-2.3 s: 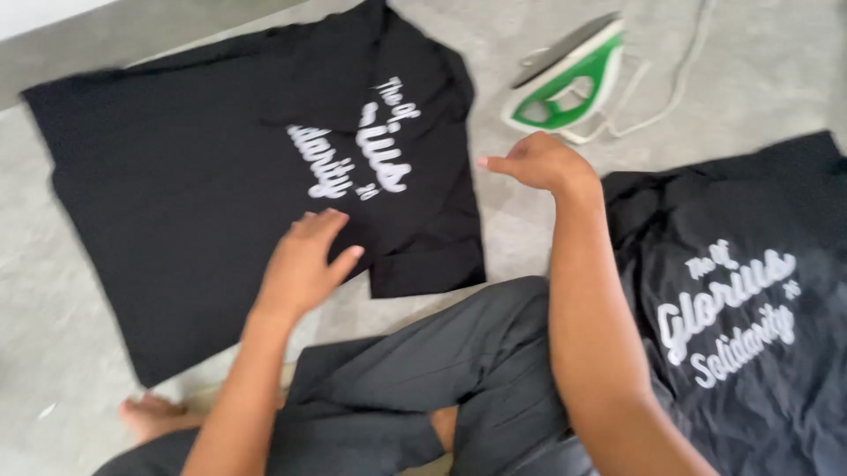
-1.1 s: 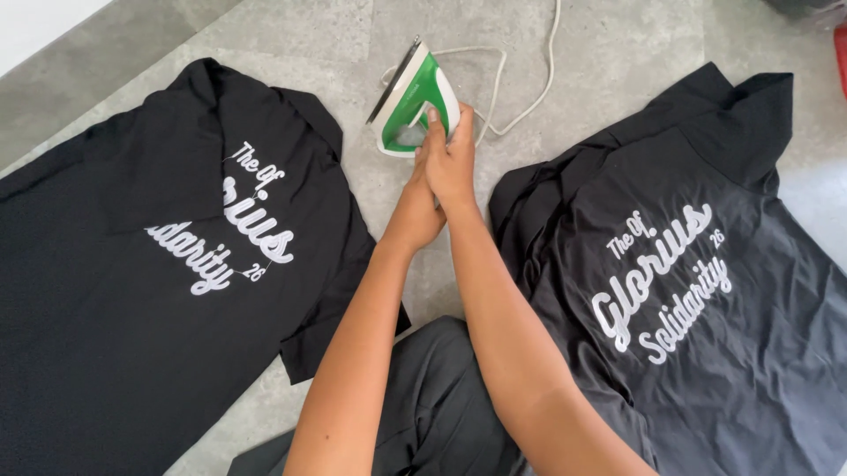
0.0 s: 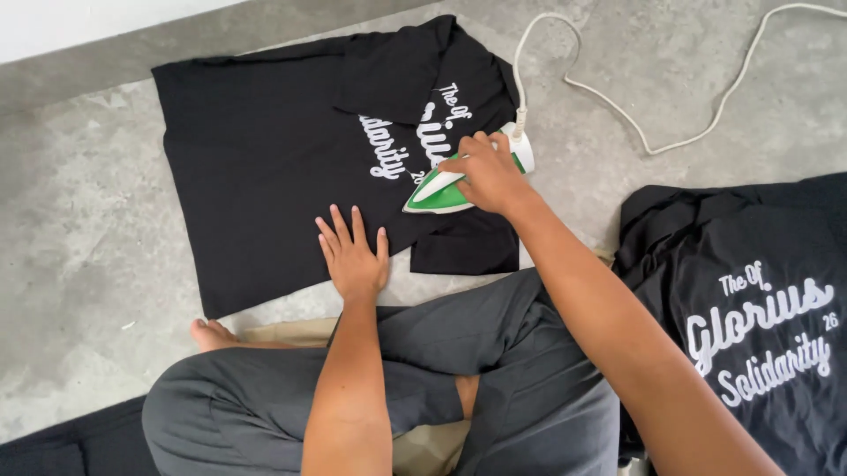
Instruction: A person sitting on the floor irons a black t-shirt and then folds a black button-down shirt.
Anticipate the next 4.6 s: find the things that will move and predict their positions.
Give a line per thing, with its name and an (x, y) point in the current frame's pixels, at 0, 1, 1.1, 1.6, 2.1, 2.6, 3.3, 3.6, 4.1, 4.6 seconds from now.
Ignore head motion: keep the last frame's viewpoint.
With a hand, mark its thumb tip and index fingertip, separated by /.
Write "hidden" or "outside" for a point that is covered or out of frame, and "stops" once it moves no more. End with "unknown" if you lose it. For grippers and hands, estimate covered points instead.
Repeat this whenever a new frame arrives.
green and white iron: (466, 177) (460, 180) (467, 177) (456, 186) (487, 162) (469, 171) (436, 187) (473, 152) (456, 167) (461, 169)
right hand: (464, 184)/(444, 170) (433, 186)/(434, 178) (444, 183)/(444, 175) (434, 194)/(433, 186) (466, 163)/(465, 154) (449, 173)/(449, 166) (420, 195)/(420, 185) (451, 153)/(458, 145) (436, 180)/(439, 169) (442, 184)/(443, 177)

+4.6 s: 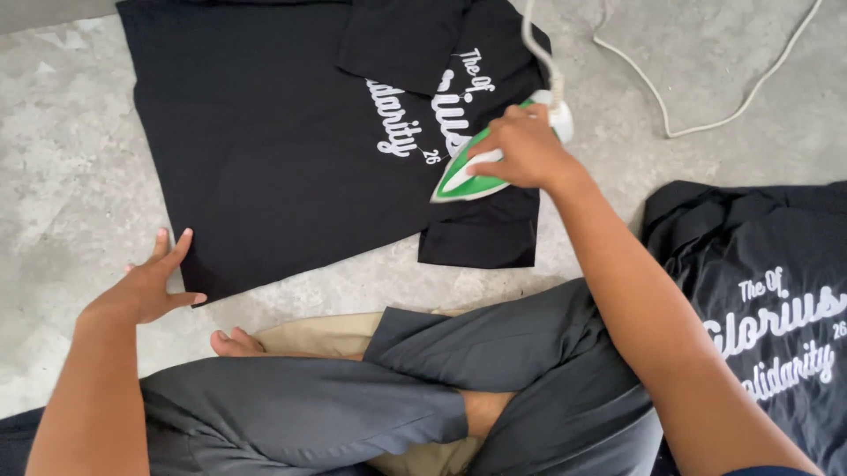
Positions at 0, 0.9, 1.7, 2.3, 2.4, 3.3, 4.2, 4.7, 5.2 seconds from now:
right hand: (475, 172)/(476, 163) (457, 147)/(465, 136) (457, 153)/(465, 141) (463, 179)/(465, 165) (460, 148)/(470, 137) (466, 137)/(481, 127) (477, 144)/(487, 132) (480, 148)/(489, 132) (473, 166)/(476, 151)

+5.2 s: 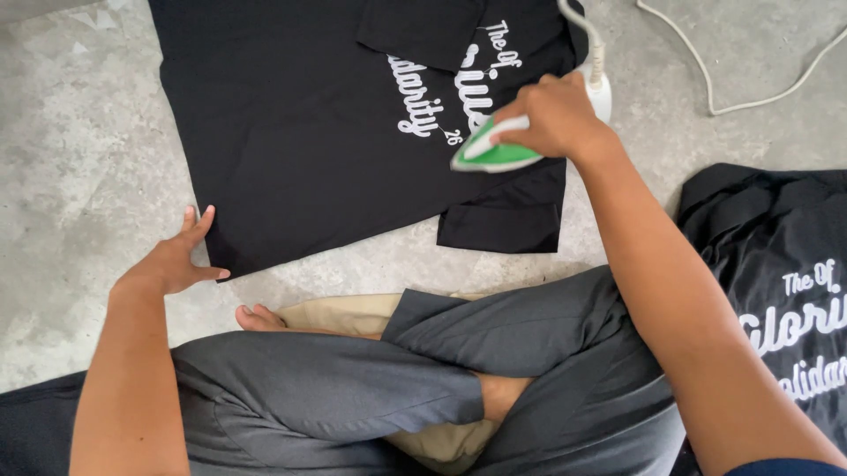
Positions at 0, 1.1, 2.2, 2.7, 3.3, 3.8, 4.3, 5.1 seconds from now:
green and white iron: (529, 132) (524, 135) (513, 136) (495, 149) (471, 163) (468, 157) (488, 139) (542, 121)
left hand: (221, 280)/(211, 212) (225, 280)/(212, 214) (225, 280)/(215, 213) (227, 279)/(216, 212) (227, 282)/(213, 219) (250, 256)/(230, 185) (248, 266)/(236, 192) (251, 272)/(240, 193)
right hand: (499, 140)/(502, 124) (491, 150)/(496, 135) (480, 134)/(487, 119) (461, 153)/(469, 136) (442, 176)/(445, 162) (438, 167)/(444, 155) (456, 140)/(462, 127) (509, 129)/(516, 113)

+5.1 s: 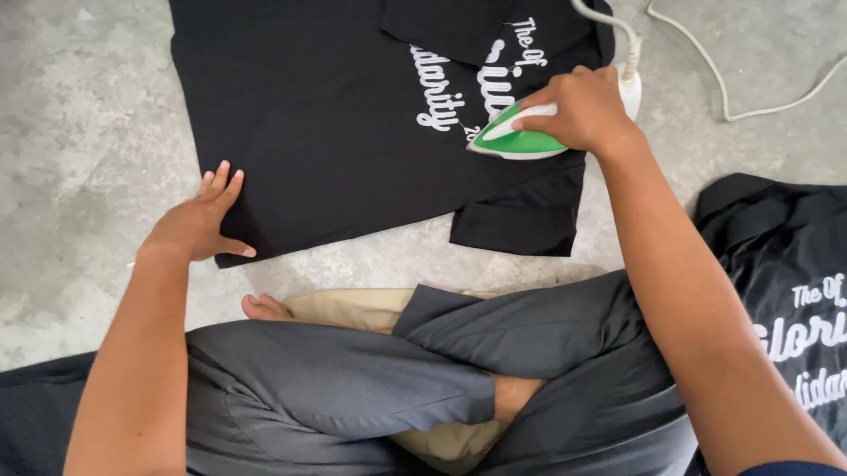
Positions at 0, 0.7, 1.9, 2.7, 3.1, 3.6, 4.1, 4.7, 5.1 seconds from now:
green and white iron: (552, 123) (559, 128) (497, 141) (481, 144) (475, 152) (449, 165) (432, 172) (407, 189) (426, 181)
left hand: (247, 258)/(239, 176) (247, 258)/(239, 174) (240, 259)/(235, 176) (240, 256)/(230, 176) (238, 257)/(228, 177) (235, 254)/(223, 180) (236, 261)/(220, 181) (239, 243)/(207, 182) (234, 253)/(216, 196)
right hand: (519, 128)/(526, 113) (527, 132)/(533, 114) (460, 136)/(473, 119) (449, 152)/(456, 139) (442, 167)/(449, 154) (417, 165)/(425, 149) (397, 175)/(406, 160) (372, 195)/(381, 179) (395, 189)/(403, 174)

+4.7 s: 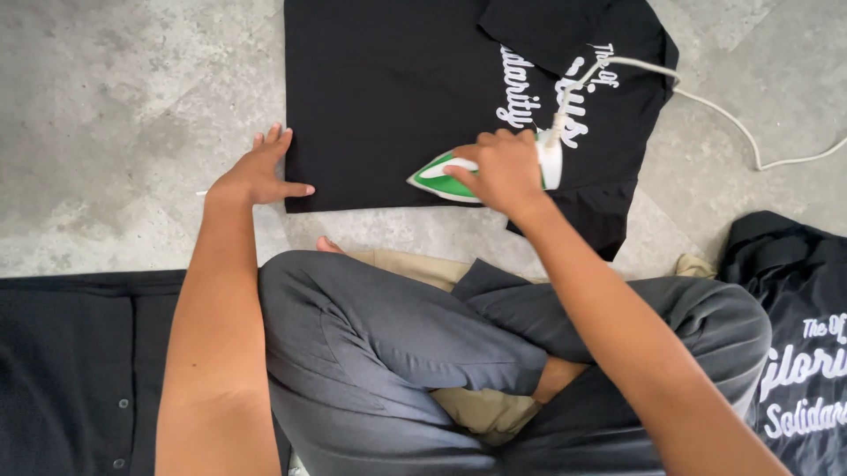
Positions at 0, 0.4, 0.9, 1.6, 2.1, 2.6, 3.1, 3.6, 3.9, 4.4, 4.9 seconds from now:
green and white iron: (482, 172) (497, 169) (451, 179) (465, 185) (450, 185) (429, 169) (397, 158) (381, 161) (381, 169) (368, 157) (364, 149)
left hand: (311, 194)/(288, 133) (299, 204)/(291, 148) (319, 203)/(304, 169) (311, 203)/(300, 173) (308, 200)/(312, 175) (311, 199)/(305, 172) (311, 197)/(302, 172) (312, 195)/(303, 171) (309, 195)/(303, 170) (304, 199)/(291, 166) (303, 198)/(283, 160)
right hand: (450, 171)/(459, 160) (468, 171)/(475, 160) (418, 176)/(424, 167) (436, 180)/(443, 174) (430, 186)/(430, 170) (410, 155)/(405, 140) (373, 142)/(371, 128) (357, 151)/(352, 138) (356, 166)/(351, 154) (336, 147)/(333, 136) (333, 141)/(331, 130)

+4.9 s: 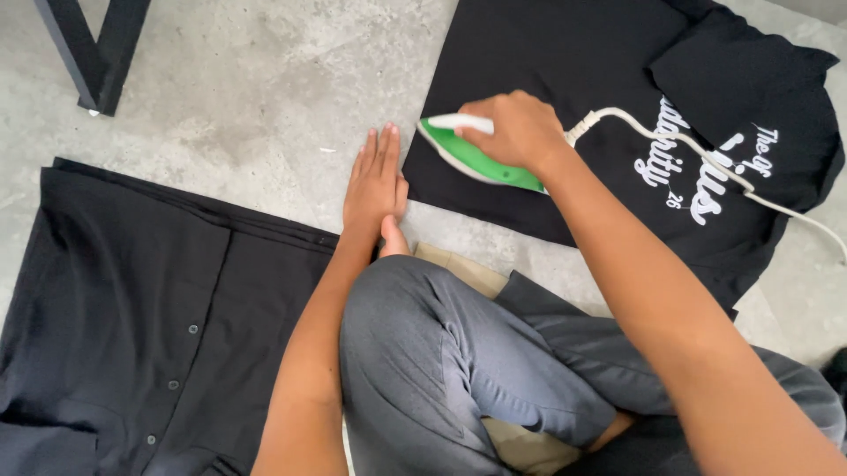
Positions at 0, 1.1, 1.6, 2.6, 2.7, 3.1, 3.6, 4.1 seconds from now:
green and white iron: (490, 149) (633, 227) (619, 228) (521, 205) (515, 202) (490, 189) (484, 182) (644, 231)
left hand: (399, 174)/(393, 130) (418, 177)/(407, 162) (410, 178)/(409, 168) (405, 165)/(410, 164) (403, 165)/(409, 160) (397, 161)/(404, 163) (399, 165)/(396, 147) (417, 185)/(414, 166)
right hand: (464, 132)/(460, 118) (623, 228)/(617, 205) (607, 234)/(597, 214) (503, 206)/(502, 188) (498, 203)/(497, 186) (475, 188)/(473, 171) (465, 169)/(468, 152) (637, 233)/(634, 214)

